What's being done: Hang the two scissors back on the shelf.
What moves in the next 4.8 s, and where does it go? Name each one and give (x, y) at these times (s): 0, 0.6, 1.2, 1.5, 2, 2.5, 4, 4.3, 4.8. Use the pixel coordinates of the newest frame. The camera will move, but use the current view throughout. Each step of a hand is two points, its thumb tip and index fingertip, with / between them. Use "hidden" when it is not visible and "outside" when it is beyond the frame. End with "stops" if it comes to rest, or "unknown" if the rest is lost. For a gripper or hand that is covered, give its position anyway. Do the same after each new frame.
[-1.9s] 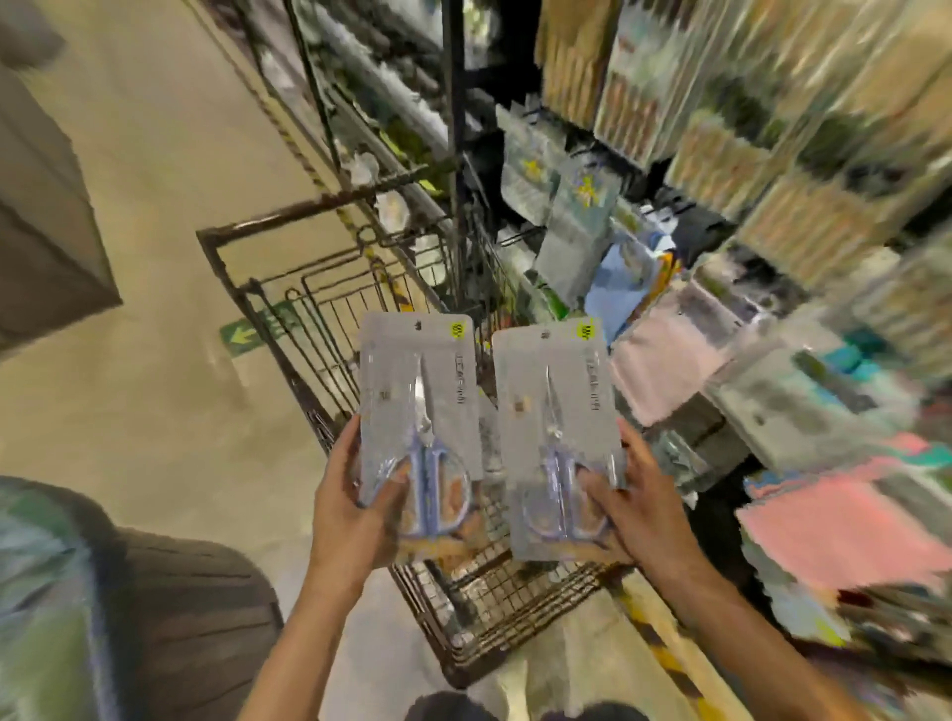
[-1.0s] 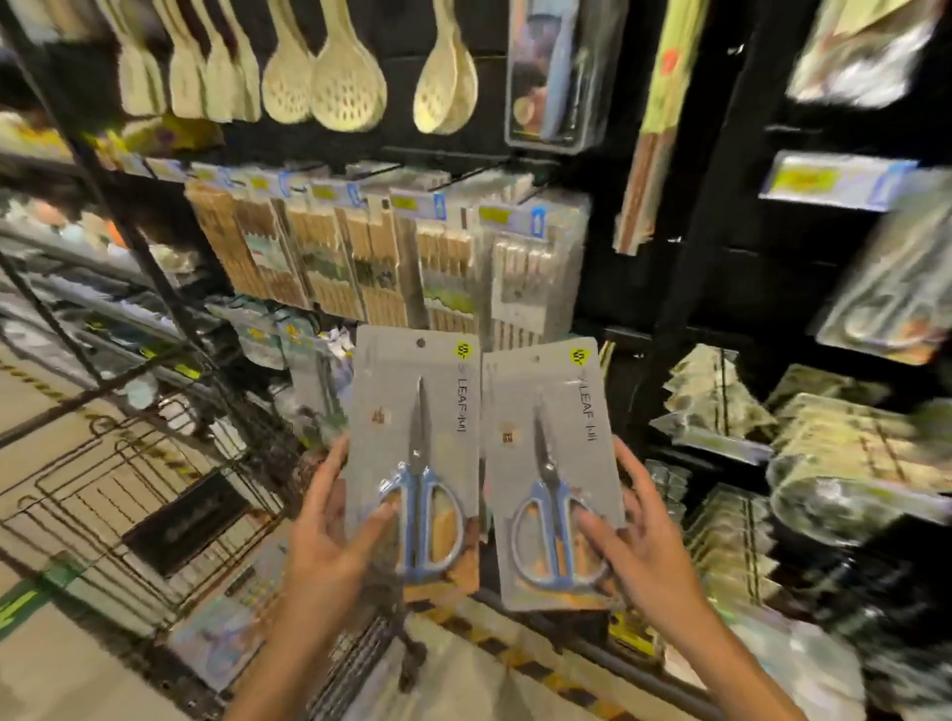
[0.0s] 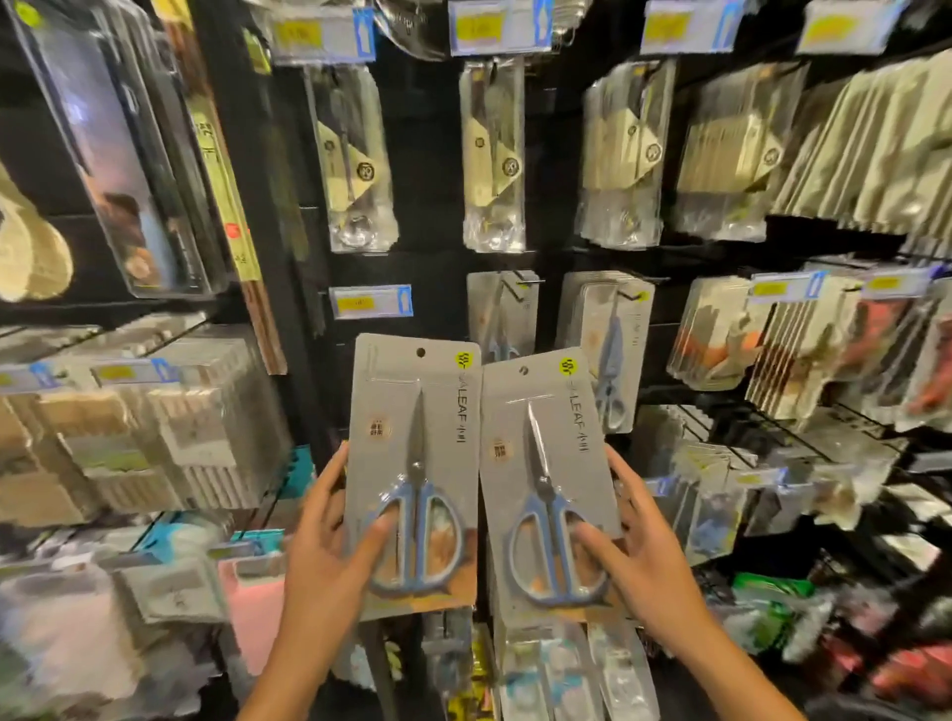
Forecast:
packaged blue-handled scissors: (547, 488) (568, 408) (537, 382) (538, 385) (526, 362) (513, 343) (513, 327) stops
packaged blue-handled scissors: (415, 474) (434, 410) (424, 376) (427, 369) (429, 360) (426, 355) (499, 400) (518, 388) (519, 389)
left hand: (393, 515)/(346, 444) (436, 432)/(392, 376) (423, 399)/(379, 346) (423, 393)/(383, 340) (425, 380)/(385, 328) (423, 376)/(384, 323) (491, 424)/(450, 355) (506, 407)/(472, 339) (509, 406)/(476, 342)
right hand: (580, 526)/(604, 448) (592, 438)/(609, 378) (561, 409)/(580, 356) (560, 411)/(580, 359) (542, 386)/(565, 337) (526, 366)/(553, 322) (543, 420)/(546, 374) (561, 408)/(566, 364) (560, 403)/(567, 358)

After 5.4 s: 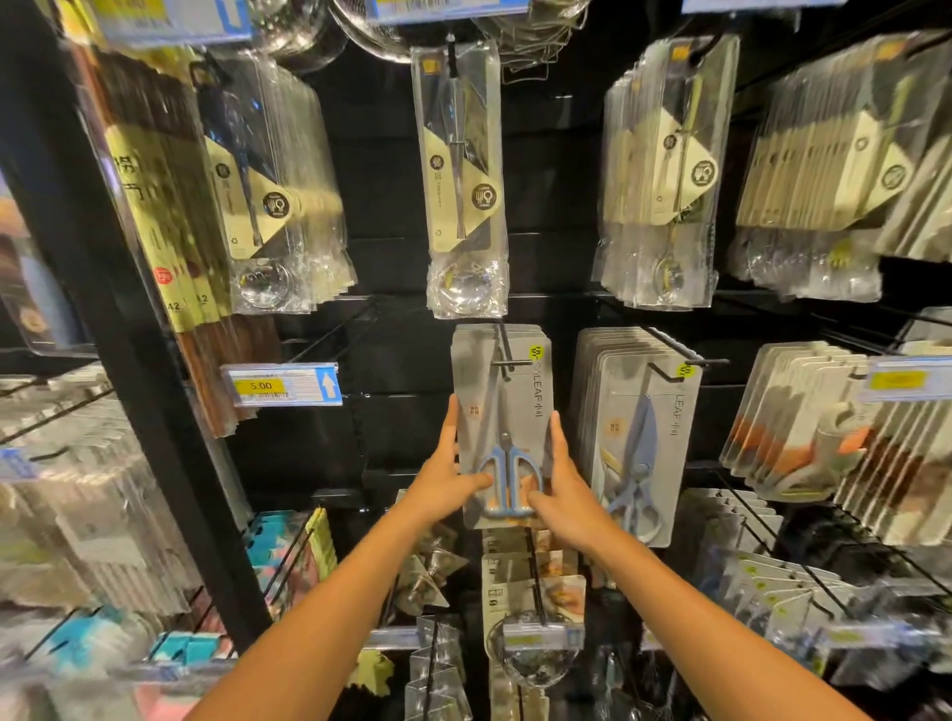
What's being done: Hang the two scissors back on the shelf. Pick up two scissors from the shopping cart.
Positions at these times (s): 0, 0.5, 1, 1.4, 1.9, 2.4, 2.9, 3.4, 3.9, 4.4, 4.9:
packaged blue-handled scissors: (506, 431) (500, 410) (500, 410) (500, 410) hidden hidden hidden hidden hidden hidden hidden
left hand: (496, 475)/(453, 391) (456, 519)/(445, 450) outside/(334, 632) outside outside outside outside outside outside outside outside
right hand: (525, 480)/(556, 407) (529, 522)/(524, 476) (445, 658)/(420, 606) outside outside outside outside outside outside outside outside

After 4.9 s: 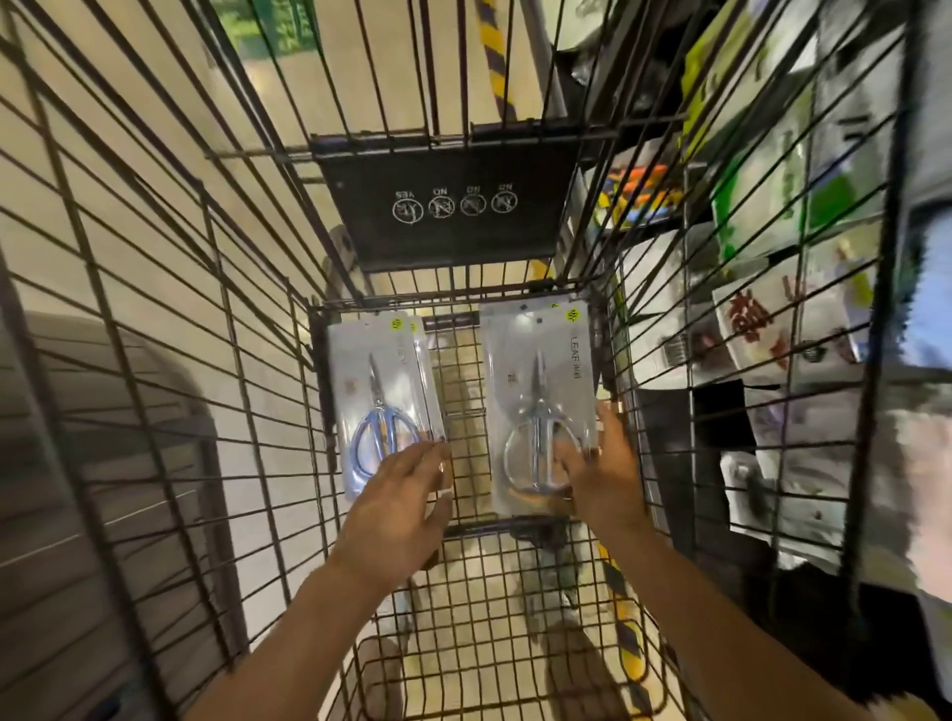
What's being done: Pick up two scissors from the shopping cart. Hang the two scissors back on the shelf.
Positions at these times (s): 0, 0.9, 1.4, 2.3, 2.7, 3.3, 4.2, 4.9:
packaged blue-handled scissors: (541, 404) (422, 442) (410, 436) (372, 458) hidden hidden hidden hidden
packaged blue-handled scissors: hidden (531, 392) (529, 390) (565, 488) hidden hidden hidden hidden
left hand: (449, 496)/(453, 441) (415, 477)/(381, 412) (405, 470)/(371, 405) (348, 521)/(299, 425) unknown
right hand: (563, 440)/(573, 404) (527, 435)/(572, 399) (519, 438)/(583, 394) (565, 566)/(588, 506) unknown

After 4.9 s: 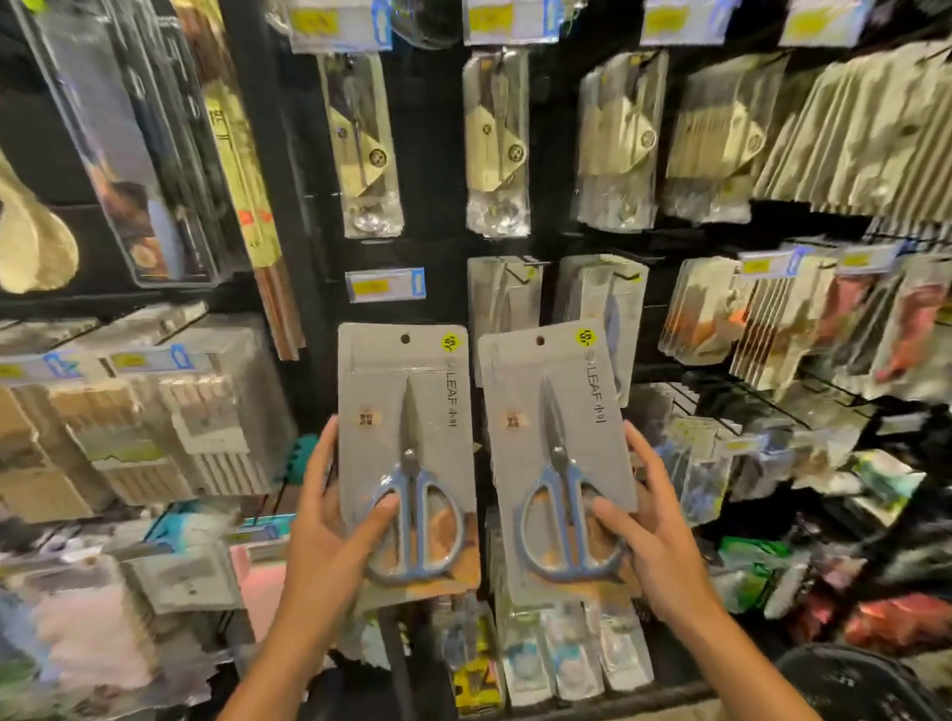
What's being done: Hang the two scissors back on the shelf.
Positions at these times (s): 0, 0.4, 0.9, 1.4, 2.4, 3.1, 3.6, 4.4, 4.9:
packaged blue-handled scissors: (408, 462) (438, 423) (424, 394) (424, 380) (416, 359) (449, 376) (503, 393) (518, 390) (505, 367)
packaged blue-handled scissors: (558, 464) (595, 398) (556, 369) (542, 364) (514, 330) (524, 316) stops
left hand: (397, 501)/(338, 421) (477, 419)/(422, 356) (452, 386)/(402, 327) (445, 373)/(398, 315) (437, 358)/(390, 296) (464, 374)/(417, 317) (500, 399)/(464, 333) (517, 389)/(485, 333) (515, 368)/(482, 319)
right hand: (594, 501)/(618, 428) (624, 418)/(642, 363) (580, 387)/(598, 335) (567, 381)/(582, 332) (528, 361)/(555, 318) (519, 366)/(520, 318) (559, 390)/(561, 346) (579, 379)/(576, 343) (544, 372)/(559, 325)

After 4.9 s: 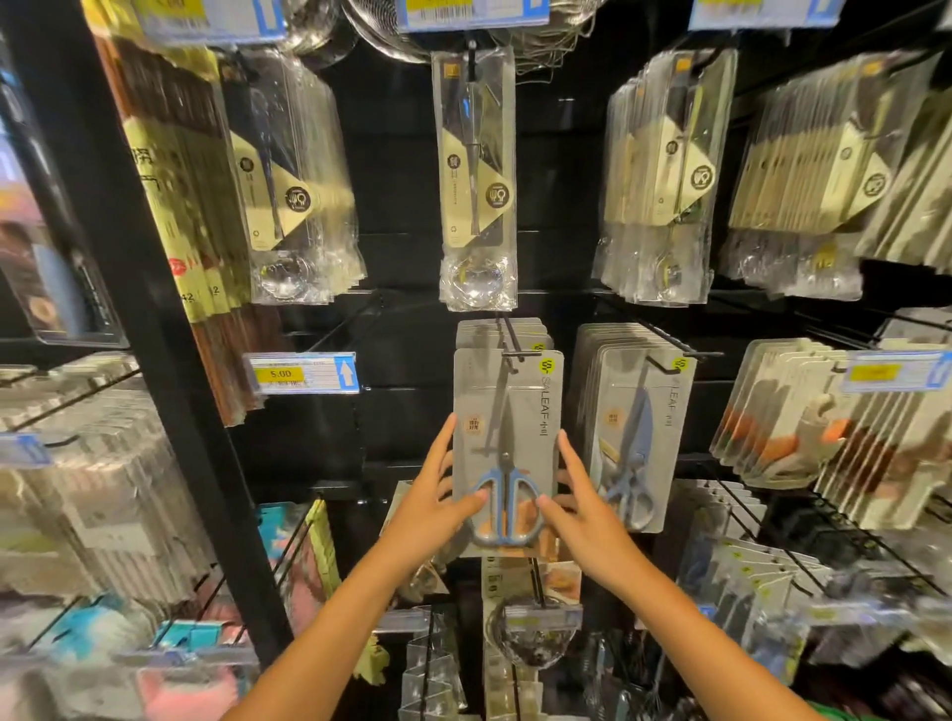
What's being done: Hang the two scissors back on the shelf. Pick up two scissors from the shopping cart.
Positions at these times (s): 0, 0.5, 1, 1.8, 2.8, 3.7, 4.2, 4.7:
packaged blue-handled scissors: (506, 450) (505, 423) stops
left hand: (492, 489)/(455, 412) (499, 501)/(469, 423) (424, 611)/(431, 541) outside outside outside outside outside
right hand: (537, 495)/(563, 427) (523, 490)/(555, 423) (537, 601)/(519, 555) outside outside outside outside outside

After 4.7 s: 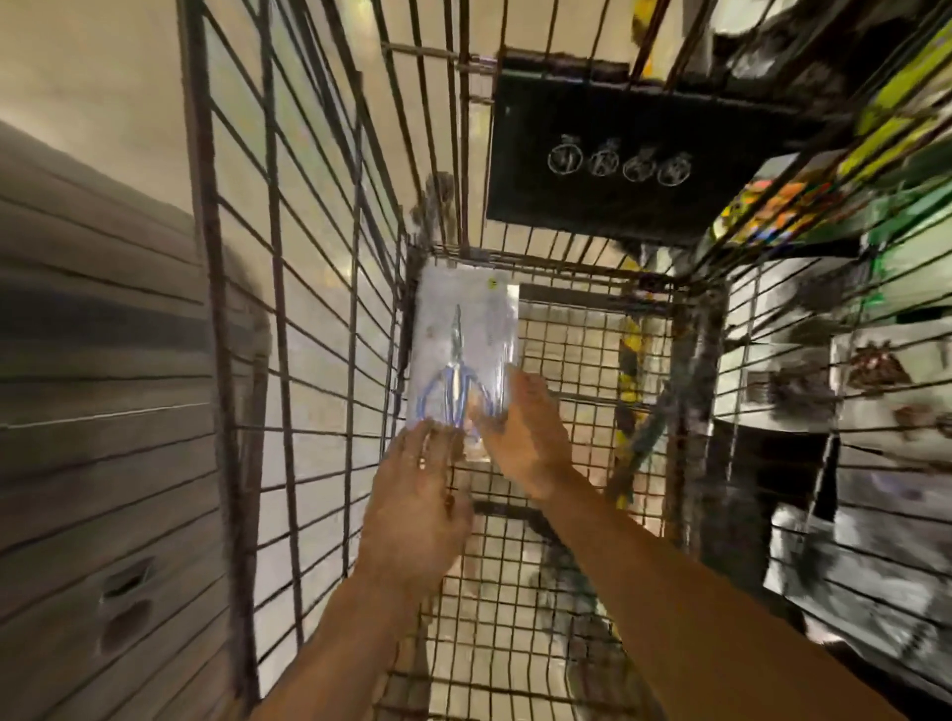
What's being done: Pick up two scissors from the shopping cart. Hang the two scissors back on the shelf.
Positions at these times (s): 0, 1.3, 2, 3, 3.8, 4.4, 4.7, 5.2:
packaged blue-handled scissors: (463, 361) (620, 398) (640, 447) hidden hidden hidden hidden hidden
packaged blue-handled scissors: hidden (472, 364) (496, 410) hidden hidden hidden hidden hidden
left hand: (467, 486)/(449, 423) (488, 410)/(425, 356) (497, 458)/(467, 389) unknown
right hand: (476, 411)/(505, 382) (644, 451)/(656, 414) (672, 518)/(706, 452) unknown

